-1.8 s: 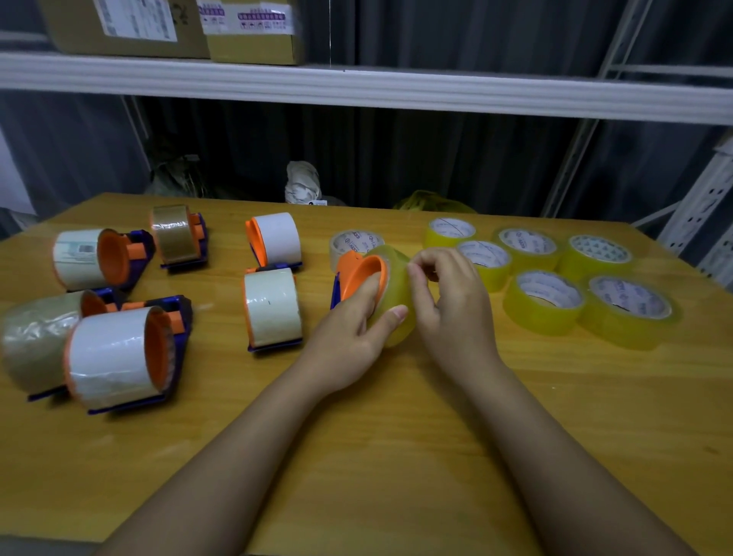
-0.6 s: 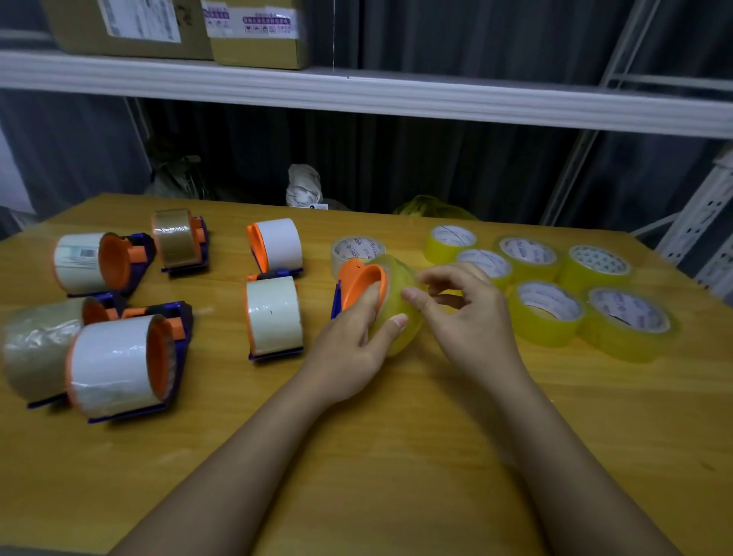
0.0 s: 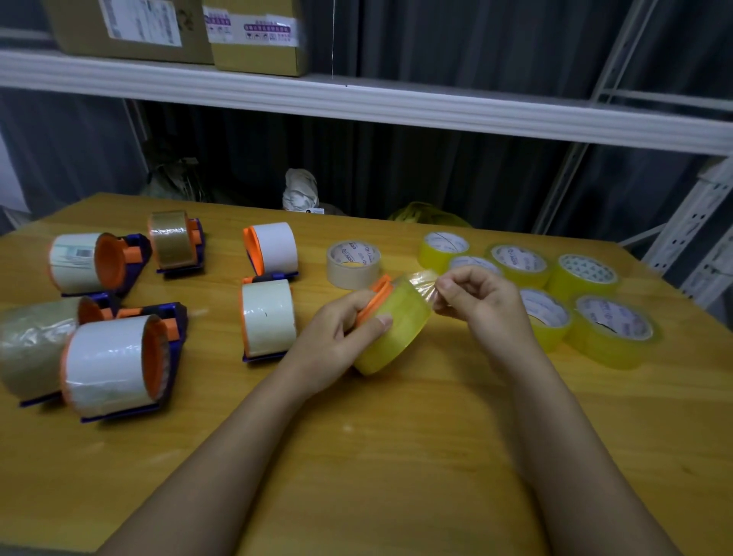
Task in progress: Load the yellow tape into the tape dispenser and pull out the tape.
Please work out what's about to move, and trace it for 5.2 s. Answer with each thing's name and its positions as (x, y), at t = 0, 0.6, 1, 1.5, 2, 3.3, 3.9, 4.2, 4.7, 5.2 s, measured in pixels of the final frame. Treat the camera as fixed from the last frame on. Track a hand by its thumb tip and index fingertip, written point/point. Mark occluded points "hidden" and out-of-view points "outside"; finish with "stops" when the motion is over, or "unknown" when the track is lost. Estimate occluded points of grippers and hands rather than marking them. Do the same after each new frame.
orange and blue dispenser with yellow tape: (391, 323) (380, 329) (382, 325) (381, 316) (389, 294) (380, 292) (382, 286) (383, 287) (384, 287) (389, 291)
dispenser with pale cream tape: (268, 318) (256, 316) stops
left hand: (398, 314)/(398, 313) (358, 262)/(356, 310) (365, 289)/(364, 300) (388, 268)/(367, 284) (372, 286)/(365, 285) (366, 279)/(356, 288) (364, 273)/(358, 287) (365, 274)/(359, 291) (365, 275)/(357, 290) (372, 280)/(364, 291)
right hand: (437, 281)/(434, 288) (466, 279)/(462, 285) (467, 264)/(467, 272) (473, 274)/(469, 278) (466, 283)/(462, 286) (450, 287)/(450, 294) (459, 283)/(461, 287) (461, 282)/(463, 288) (465, 279)/(471, 289) (468, 277)/(471, 286)

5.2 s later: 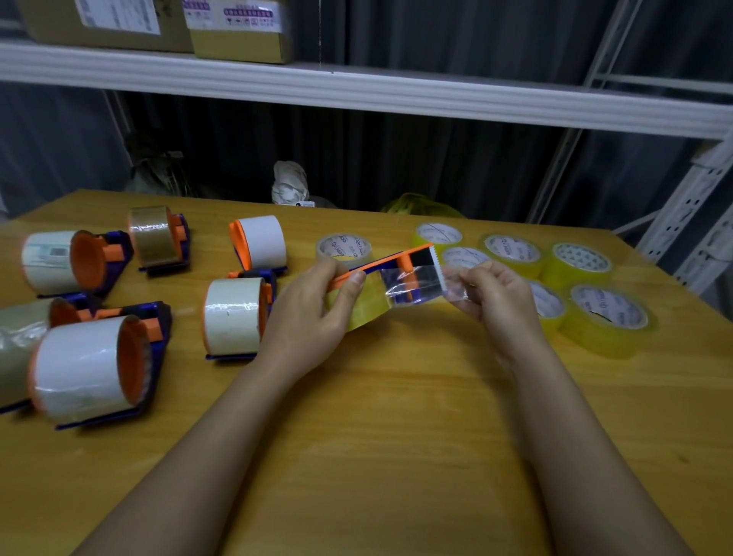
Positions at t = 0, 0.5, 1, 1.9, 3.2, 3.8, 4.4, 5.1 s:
left hand: (360, 276)/(352, 287) (356, 271)/(350, 283) (366, 276)/(355, 285) (356, 268)/(357, 284) (405, 289)/(389, 243) (403, 294)/(384, 240) (399, 324)/(380, 235) (384, 311)/(363, 251)
right hand: (460, 270)/(463, 279) (461, 265)/(460, 271) (469, 255)/(463, 263) (471, 254)/(462, 262) (463, 249)/(457, 258) (464, 253)/(457, 259) (460, 255)/(454, 261) (460, 253)/(449, 260)

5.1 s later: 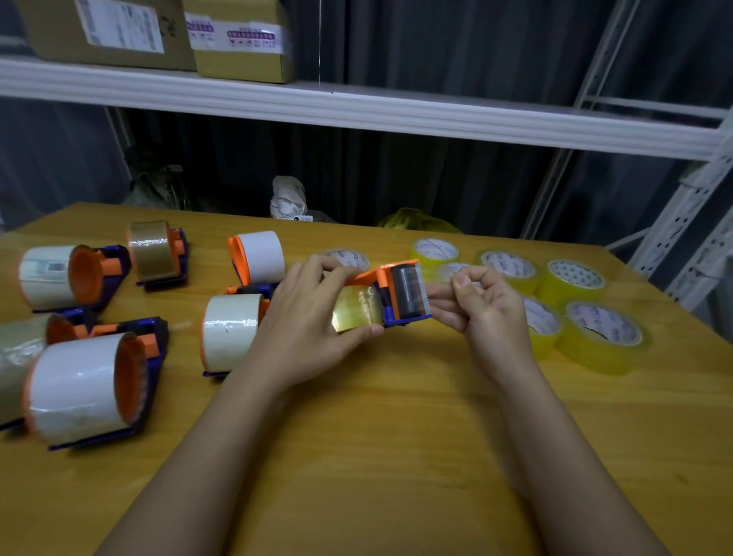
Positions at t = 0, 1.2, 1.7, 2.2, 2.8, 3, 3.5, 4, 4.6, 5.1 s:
left hand: (383, 328)/(363, 268) (399, 316)/(352, 278) (403, 327)/(360, 274) (396, 317)/(368, 261) (383, 309)/(355, 262) (386, 306)/(357, 259) (386, 312)/(353, 267) (389, 313)/(355, 267) (391, 314)/(359, 266) (394, 313)/(364, 264)
right hand: (458, 271)/(448, 278) (474, 263)/(467, 266) (478, 261)/(470, 264) (479, 262)/(466, 267) (512, 259)/(509, 256) (471, 259)/(462, 263) (439, 269)/(430, 272) (446, 272)/(440, 266) (451, 271)/(443, 262) (447, 272)/(433, 267)

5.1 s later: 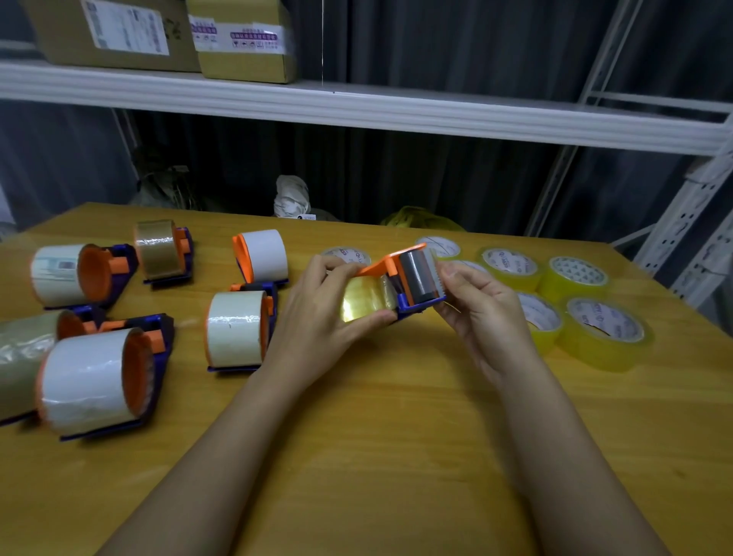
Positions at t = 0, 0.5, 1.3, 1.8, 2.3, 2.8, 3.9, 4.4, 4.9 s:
orange and blue dispenser with yellow tape: (383, 289) (363, 283) (372, 290) (375, 284) (374, 281) (371, 275) (386, 226) (382, 242) (379, 243)
beige translucent tape roll: (347, 256) (347, 256) (347, 256) (347, 256) (347, 256) (347, 256) (339, 258) (331, 253) (339, 251)
left hand: (392, 309)/(363, 262) (377, 274)/(345, 245) (374, 268)/(356, 258) (347, 256)/(365, 264) (345, 255)/(364, 266) (338, 262)/(355, 252) (334, 264)/(339, 263) (333, 267)/(319, 243) (331, 256)/(323, 231)
right hand: (444, 269)/(431, 264) (439, 272)/(421, 268) (339, 359)/(421, 241) (408, 276)/(391, 279) (393, 276)/(405, 248) (343, 340)/(416, 238) (393, 198)/(400, 227) (385, 206)/(397, 242) (383, 198)/(414, 231)

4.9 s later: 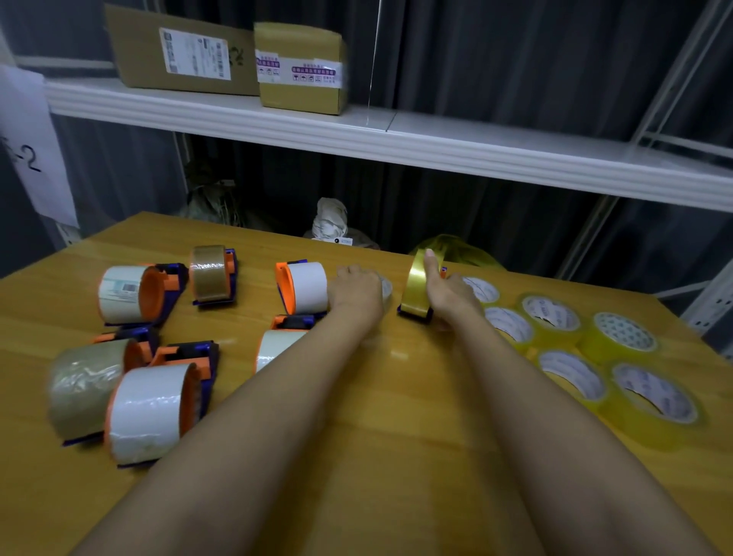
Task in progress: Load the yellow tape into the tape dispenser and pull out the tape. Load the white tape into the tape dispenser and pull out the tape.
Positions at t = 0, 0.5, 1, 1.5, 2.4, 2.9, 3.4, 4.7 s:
orange and blue dispenser with yellow tape: (419, 285) (422, 291) (426, 300) stops
orange and blue tape dispenser: (297, 289) (297, 285) (337, 252) (401, 357) (413, 375) (413, 379) (415, 379) (413, 368)
white tape roll: (308, 287) (309, 277) (329, 228) (402, 318) (403, 352) (403, 357) (404, 358) (409, 355)
beige translucent tape roll: (380, 292) (362, 301) stops
left hand: (371, 295)/(364, 267) (325, 280)/(280, 261) (351, 234)/(325, 194) (408, 319)/(417, 280) (385, 345)/(388, 305) (389, 349)/(386, 305) (388, 351)/(386, 305) (405, 351)/(395, 308)
right hand: (429, 244)/(454, 273) (394, 276)/(399, 249) (384, 281)/(390, 242) (420, 323)/(412, 288) (415, 375)/(421, 327) (417, 379)/(422, 330) (414, 381)/(424, 334) (431, 365)/(424, 321)

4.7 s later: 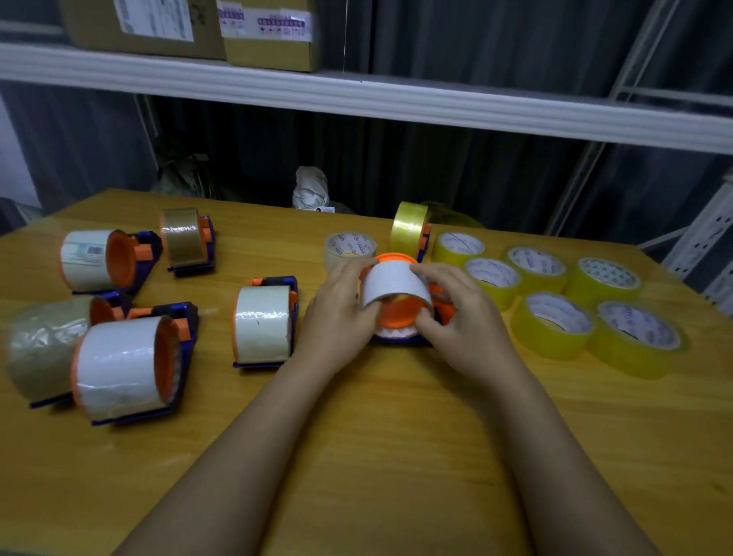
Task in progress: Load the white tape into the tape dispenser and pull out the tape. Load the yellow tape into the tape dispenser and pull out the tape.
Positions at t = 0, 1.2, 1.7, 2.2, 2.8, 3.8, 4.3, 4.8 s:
orange and blue tape dispenser: (401, 310) (409, 271) (389, 286) (370, 259) (369, 259) (377, 269) (380, 270) (396, 293)
white tape roll: (395, 293) (416, 290) (405, 288) (444, 272) (416, 300) (416, 300) hidden hidden
yellow tape roll: (493, 282) (493, 282) (493, 282) (493, 282) (493, 280) (446, 267) (409, 284) (396, 291)
left hand: (391, 292)/(379, 252) (396, 253)/(420, 257) (355, 239)/(390, 262) (326, 223)/(352, 253) (352, 241)/(367, 270) (359, 248)/(380, 266) (363, 247)/(391, 264) (377, 252)/(412, 260)
right hand: (418, 306)/(410, 263) (400, 289)/(424, 244) (392, 297)/(420, 244) (420, 274)/(462, 230) (458, 273)/(466, 252) (434, 259)/(440, 256) (401, 292)/(425, 250) (382, 307)/(413, 245)

